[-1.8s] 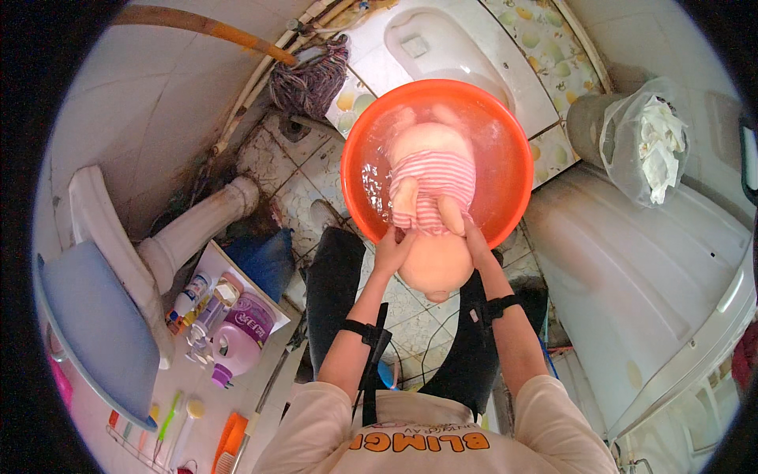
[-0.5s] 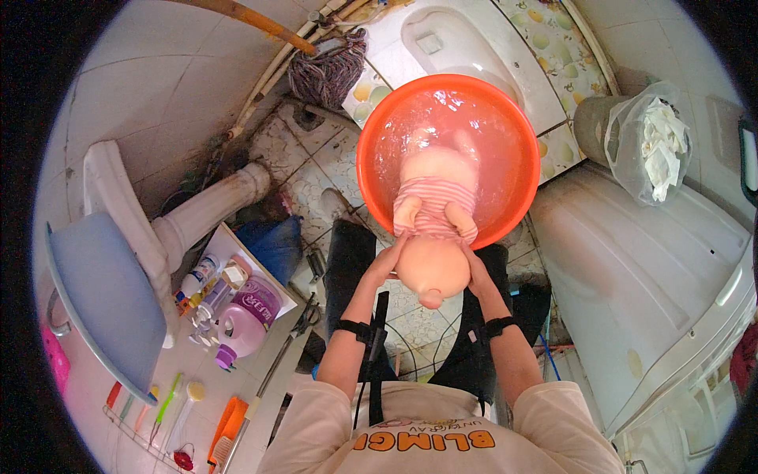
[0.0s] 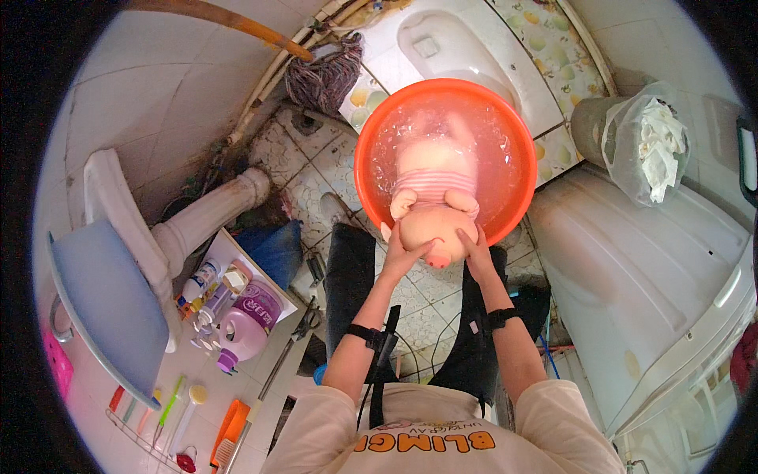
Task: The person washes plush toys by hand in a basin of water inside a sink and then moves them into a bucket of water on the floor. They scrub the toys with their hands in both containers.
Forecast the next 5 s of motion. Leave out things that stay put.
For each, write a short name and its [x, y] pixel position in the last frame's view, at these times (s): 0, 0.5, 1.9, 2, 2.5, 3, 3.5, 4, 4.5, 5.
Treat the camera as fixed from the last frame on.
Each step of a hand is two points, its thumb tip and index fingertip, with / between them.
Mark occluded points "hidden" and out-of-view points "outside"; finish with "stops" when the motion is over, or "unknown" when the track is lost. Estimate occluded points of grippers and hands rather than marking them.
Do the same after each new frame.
pig plush in a pink striped shirt: [436, 187] [437, 175] [434, 165] [439, 164] [443, 161] [376, 249] [345, 250] stops
green and white panda plush: hidden hidden hidden hidden hidden [104, 298] [104, 298] [106, 300] [113, 281] [107, 288]
purple-pink plush toy: hidden hidden hidden hidden hidden [124, 349] [124, 349] [129, 344] [120, 318] [141, 266]
left hand: [431, 238]/[410, 214] [433, 236]/[410, 209] [429, 221]/[421, 218] [430, 224]/[423, 219] [420, 226]/[415, 217] [327, 243]/[320, 217] [156, 386]/[151, 363] [115, 313]/[103, 298] [134, 302]/[109, 279] [126, 305]/[107, 289]
right hand: [465, 224]/[466, 219] [443, 234]/[471, 213] [441, 243]/[443, 239] [438, 245]/[440, 239] [440, 245]/[445, 233] [417, 240]/[421, 215] [196, 342]/[187, 316] [120, 344]/[98, 316] [128, 327]/[99, 302] [161, 282]/[127, 258]

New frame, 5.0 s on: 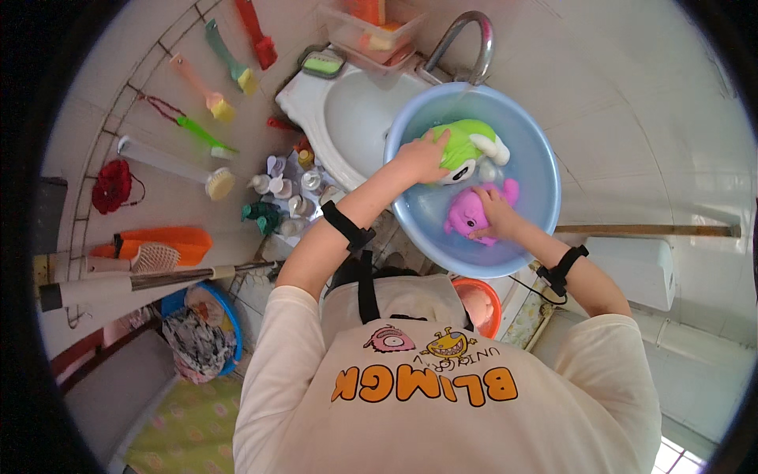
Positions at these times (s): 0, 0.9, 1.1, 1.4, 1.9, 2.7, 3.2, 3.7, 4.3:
green and white panda plush: [462, 149] [463, 148] [462, 152] [462, 147] [464, 148] [451, 147] [447, 150] [439, 155] [432, 155]
purple-pink plush toy: [478, 213] [454, 210] [467, 214] [458, 211] [449, 208] [461, 212] [479, 200] [465, 201] [460, 201]
left hand: [445, 170]/[444, 127] [448, 165]/[448, 127] [446, 167]/[446, 130] [447, 160]/[442, 125] [455, 159]/[455, 129] [478, 112]/[465, 105] [463, 174]/[482, 126] [450, 178]/[459, 133] [460, 171]/[460, 152]
right hand: [474, 237]/[474, 185] [454, 220]/[446, 183] [488, 220]/[480, 177] [468, 236]/[469, 188] [443, 215]/[449, 185] [479, 225]/[479, 193] [481, 224]/[490, 177] [463, 220]/[470, 179] [463, 204]/[465, 179]

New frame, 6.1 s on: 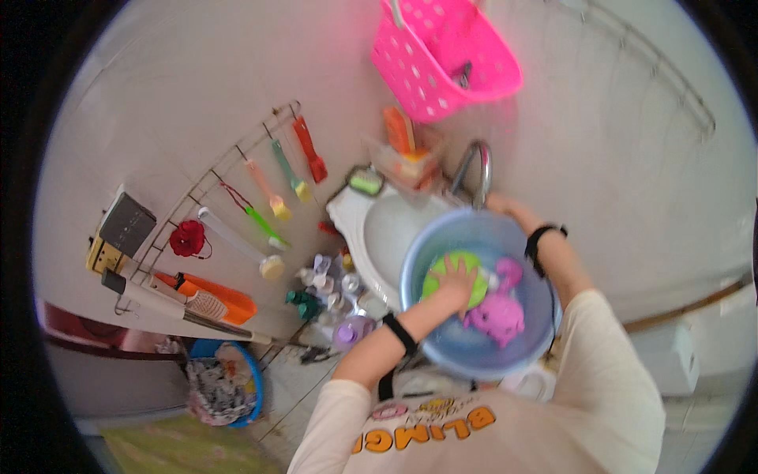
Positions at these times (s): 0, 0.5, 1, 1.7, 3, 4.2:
green and white panda plush: [456, 280] [469, 271] [470, 271] [472, 270] [507, 247] [504, 254]
purple-pink plush toy: [497, 313] [503, 309] [496, 307] [497, 313] [556, 298] [552, 318]
left hand: [475, 315]/[497, 265] [467, 298]/[483, 248] [469, 292]/[486, 252] [477, 287]/[489, 253] [513, 243]/[527, 206] [508, 248]/[515, 213]
right hand: [506, 208]/[506, 204] [496, 320]/[513, 281] [490, 328]/[507, 291] [495, 331]/[510, 297] [555, 317]/[589, 292] [554, 332]/[588, 322]

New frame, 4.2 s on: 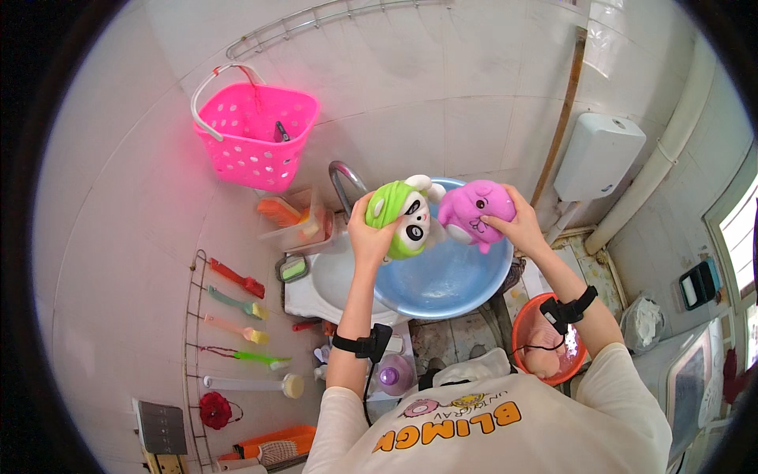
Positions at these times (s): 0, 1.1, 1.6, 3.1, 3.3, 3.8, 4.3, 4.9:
green and white panda plush: [402, 218] [579, 258] [546, 319] [521, 330] [530, 329] [523, 331] [522, 332] [529, 330]
purple-pink plush toy: [476, 213] [631, 298] [592, 344] [565, 350] [570, 350] [566, 351] [566, 352] [574, 347]
left hand: [399, 213]/[380, 190] [583, 255]/[573, 234] [548, 316]/[541, 301] [522, 353]/[513, 351] [525, 343]/[520, 338] [517, 347]/[523, 340] [516, 350]/[520, 344] [542, 321]/[543, 310]
right hand: [484, 216]/[495, 186] [639, 305]/[652, 291] [595, 343]/[606, 341] [565, 363]/[571, 356] [568, 360]/[574, 348] [561, 365]/[569, 350] [561, 363]/[565, 354] [593, 352]/[600, 344]

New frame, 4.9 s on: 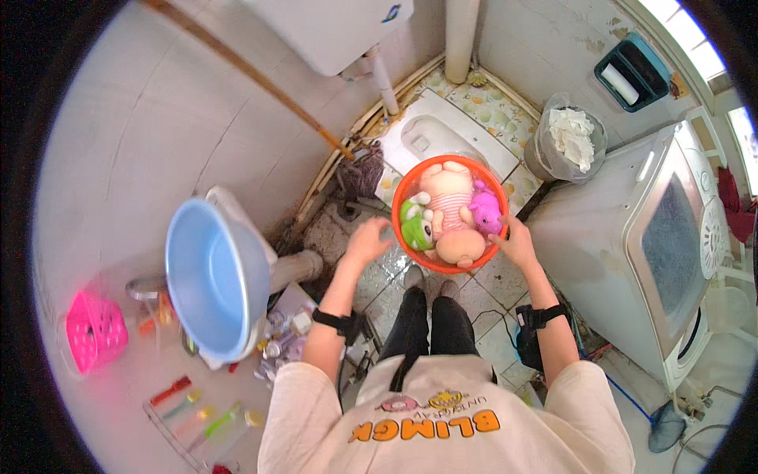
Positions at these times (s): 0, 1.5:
left hand: [391, 239]/[387, 221] [213, 380]/[195, 374]
right hand: [493, 234]/[501, 217] [205, 335]/[183, 310]

